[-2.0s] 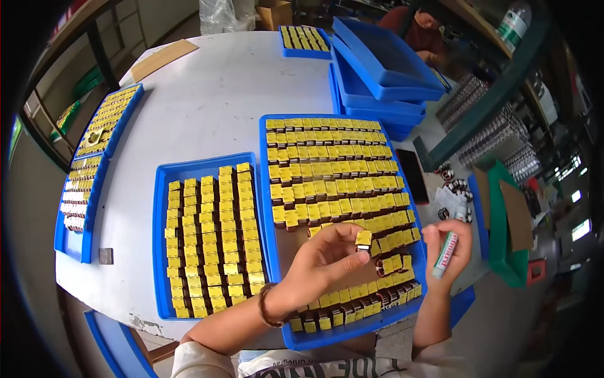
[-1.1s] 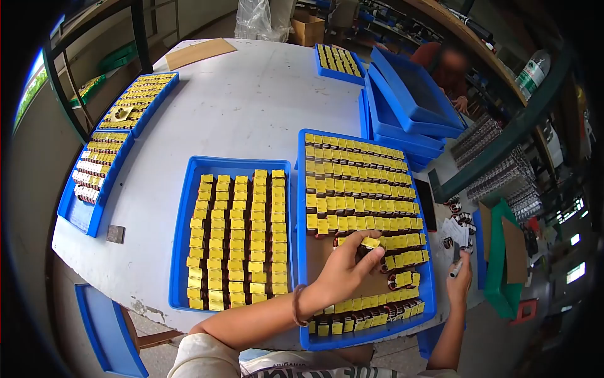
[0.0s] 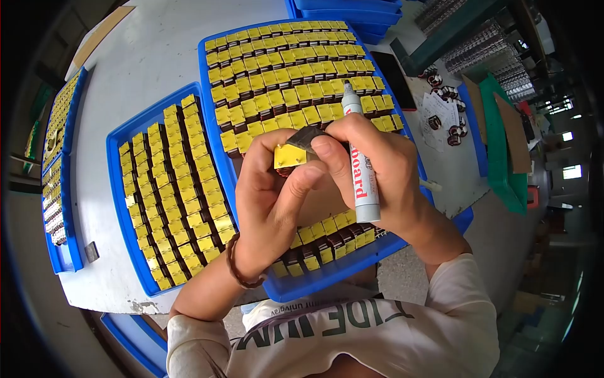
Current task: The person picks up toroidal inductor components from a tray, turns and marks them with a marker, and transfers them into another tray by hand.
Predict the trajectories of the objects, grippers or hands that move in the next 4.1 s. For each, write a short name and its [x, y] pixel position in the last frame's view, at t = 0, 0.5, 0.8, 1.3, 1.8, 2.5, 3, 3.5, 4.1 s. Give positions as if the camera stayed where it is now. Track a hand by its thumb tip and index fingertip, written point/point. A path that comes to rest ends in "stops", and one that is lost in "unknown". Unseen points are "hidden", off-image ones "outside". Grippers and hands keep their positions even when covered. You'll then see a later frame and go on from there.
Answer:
whiteboard marker: [360, 156] [363, 162] [475, 125] [441, 159] [466, 126] [382, 134] [374, 142] [379, 139] [401, 130]
blade tool with orange handle: [332, 153] [332, 159] [447, 95] [442, 142] [438, 167] stops
toroidal inductor with yellow base: [290, 158] [294, 156] [298, 154] [140, 121] [144, 122] hidden hidden hidden [175, 109]
toroidal inductor with yellow base: hidden hidden hidden [276, 160] [276, 160] hidden hidden [298, 171] [327, 125]
left hand: [319, 169]/[300, 135] [323, 171]/[310, 139] [318, 163]/[317, 140] [152, 104]/[150, 99] [153, 125]/[151, 116] [267, 153]/[277, 121] [297, 178]/[313, 152] [303, 182]/[327, 157] [343, 166]/[308, 115]
right hand: [322, 152]/[332, 151] [318, 156]/[331, 163] [447, 89]/[438, 101] [435, 148]/[435, 144] [438, 103]/[431, 92] [363, 134]/[374, 128] [358, 143]/[371, 142] [352, 145]/[363, 129] [348, 170]/[369, 101]

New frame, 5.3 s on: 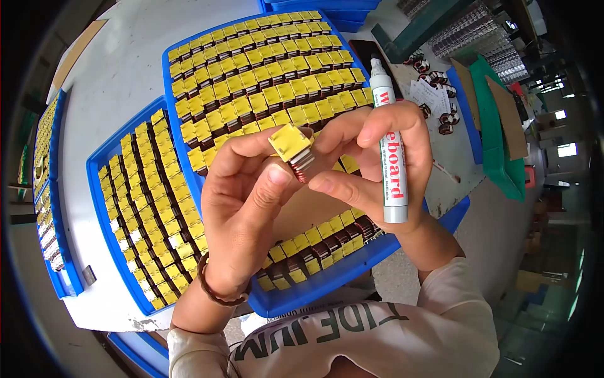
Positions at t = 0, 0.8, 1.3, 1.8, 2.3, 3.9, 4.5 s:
whiteboard marker: [390, 142] [400, 138] [396, 136] [392, 139] [402, 142] [406, 204] [408, 204]
toroidal inductor with yellow base: [293, 149] [299, 148] [297, 148] [297, 151] [310, 167] hidden [297, 155]
left hand: [275, 177]/[279, 128] [276, 171]/[280, 111] [262, 170]/[290, 137] [267, 166]/[280, 133] [285, 185]/[288, 154] unknown
right hand: [319, 188]/[366, 133] [325, 176]/[374, 111] [328, 171]/[365, 107] [317, 177]/[363, 115] [349, 153]/[371, 106] [419, 226]/[357, 194] [421, 222]/[361, 190]

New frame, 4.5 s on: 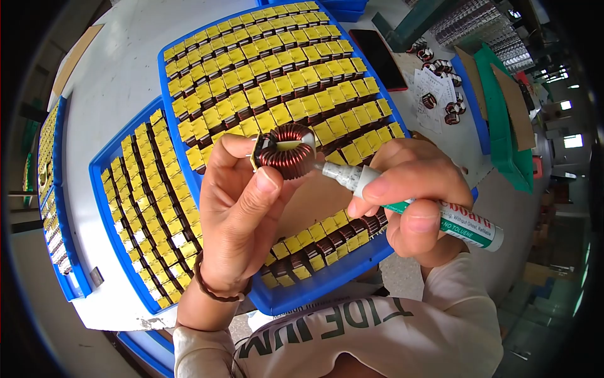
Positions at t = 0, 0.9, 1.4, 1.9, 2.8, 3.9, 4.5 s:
whiteboard marker: [410, 203] [404, 206] [407, 141] [386, 156] [391, 164] [392, 166] [375, 149]
toroidal inductor with yellow base: [285, 151] [285, 151] [293, 143] [284, 136] [115, 148] [116, 156] [116, 156]
toroidal inductor with yellow base: hidden hidden hidden hidden [241, 212] [252, 201] [287, 142]
left hand: [273, 179]/[259, 140] [271, 183]/[255, 143] [273, 181]/[266, 125] [245, 169]/[256, 122] [114, 158]/[115, 150] [244, 191]/[248, 164] [309, 176]/[260, 119]
right hand: [423, 224]/[359, 187] [397, 236]/[351, 193] [365, 144]/[368, 101] [338, 146]/[342, 109] [346, 153]/[344, 128] [345, 159]/[351, 136] [307, 183]/[341, 89]

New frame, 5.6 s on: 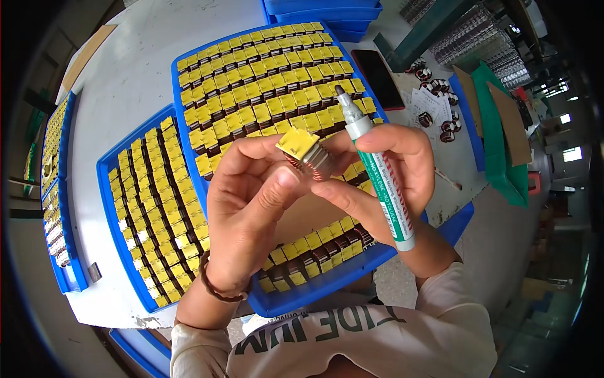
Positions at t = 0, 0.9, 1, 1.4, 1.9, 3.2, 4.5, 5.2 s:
whiteboard marker: [378, 170] [384, 160] [383, 160] [382, 160] [391, 157] [400, 184] [399, 175] [357, 170]
toroidal inductor with yellow base: [302, 151] [304, 155] [305, 158] [305, 157] [226, 156] [111, 164] stops
toroidal inductor with yellow base: [218, 172] [218, 172] [218, 172] [218, 172] [218, 172] [218, 172] [216, 176] [285, 176]
left hand: [284, 180]/[284, 136] [275, 176]/[293, 124] [275, 177]/[295, 129] [272, 176]/[300, 137] [202, 154]/[218, 101] [109, 165]/[110, 162] [217, 183]/[214, 156] [301, 212]/[269, 159]
right hand: [322, 194]/[355, 139] [326, 186]/[367, 118] [326, 186]/[366, 118] [329, 180]/[366, 116] [356, 140]/[370, 109] [359, 170]/[373, 142] [355, 161]/[369, 130] [313, 210]/[323, 134]

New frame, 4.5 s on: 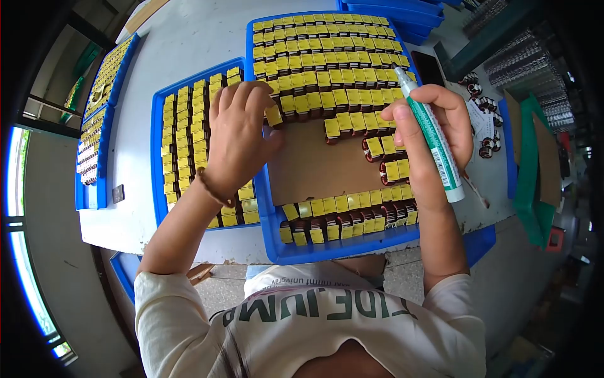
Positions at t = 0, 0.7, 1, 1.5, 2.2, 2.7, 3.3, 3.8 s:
whiteboard marker: [430, 135] [397, 123] [383, 123] [394, 121] [384, 132] [394, 119] [391, 121] [407, 125]
toroidal inductor with yellow base: [273, 116] [346, 93] [328, 93] [332, 89] [326, 95] [332, 94] [331, 97] [318, 108]
left hand: [271, 125]/[276, 99] [343, 149]/[326, 104] [334, 151]/[323, 107] [319, 133]/[325, 108] [331, 143]/[336, 104] [321, 131]/[337, 95] [310, 122]/[341, 111] [310, 115]/[333, 102]
right hand: [396, 115]/[410, 93] [353, 148]/[374, 89] [342, 148]/[363, 91] [349, 143]/[378, 91] [339, 157]/[369, 107] [346, 153]/[383, 88] [345, 148]/[375, 91] [379, 114]/[391, 93]

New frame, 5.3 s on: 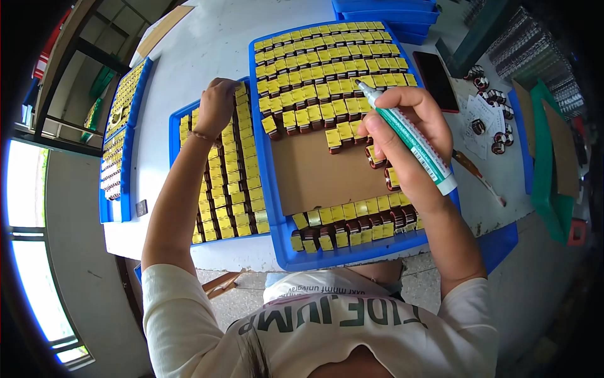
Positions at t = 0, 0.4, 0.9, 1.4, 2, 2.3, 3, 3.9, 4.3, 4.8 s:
whiteboard marker: hidden [408, 140] [403, 138] [395, 124] [386, 121] [390, 120] [388, 128] [387, 130] [385, 134] [375, 146]
toroidal inductor with yellow base: [270, 126] [270, 125] [266, 125] [336, 116] [333, 119] [339, 117] [331, 120] [336, 130] [337, 132] [336, 139]
left hand: [234, 88]/[237, 84] [265, 126]/[259, 111] [279, 134]/[271, 107] [347, 147]/[330, 108] [332, 138]/[325, 106] [312, 128]/[327, 108] [328, 149]/[336, 104] [298, 127]/[343, 117] [284, 121]/[340, 121] [305, 119]/[348, 136]

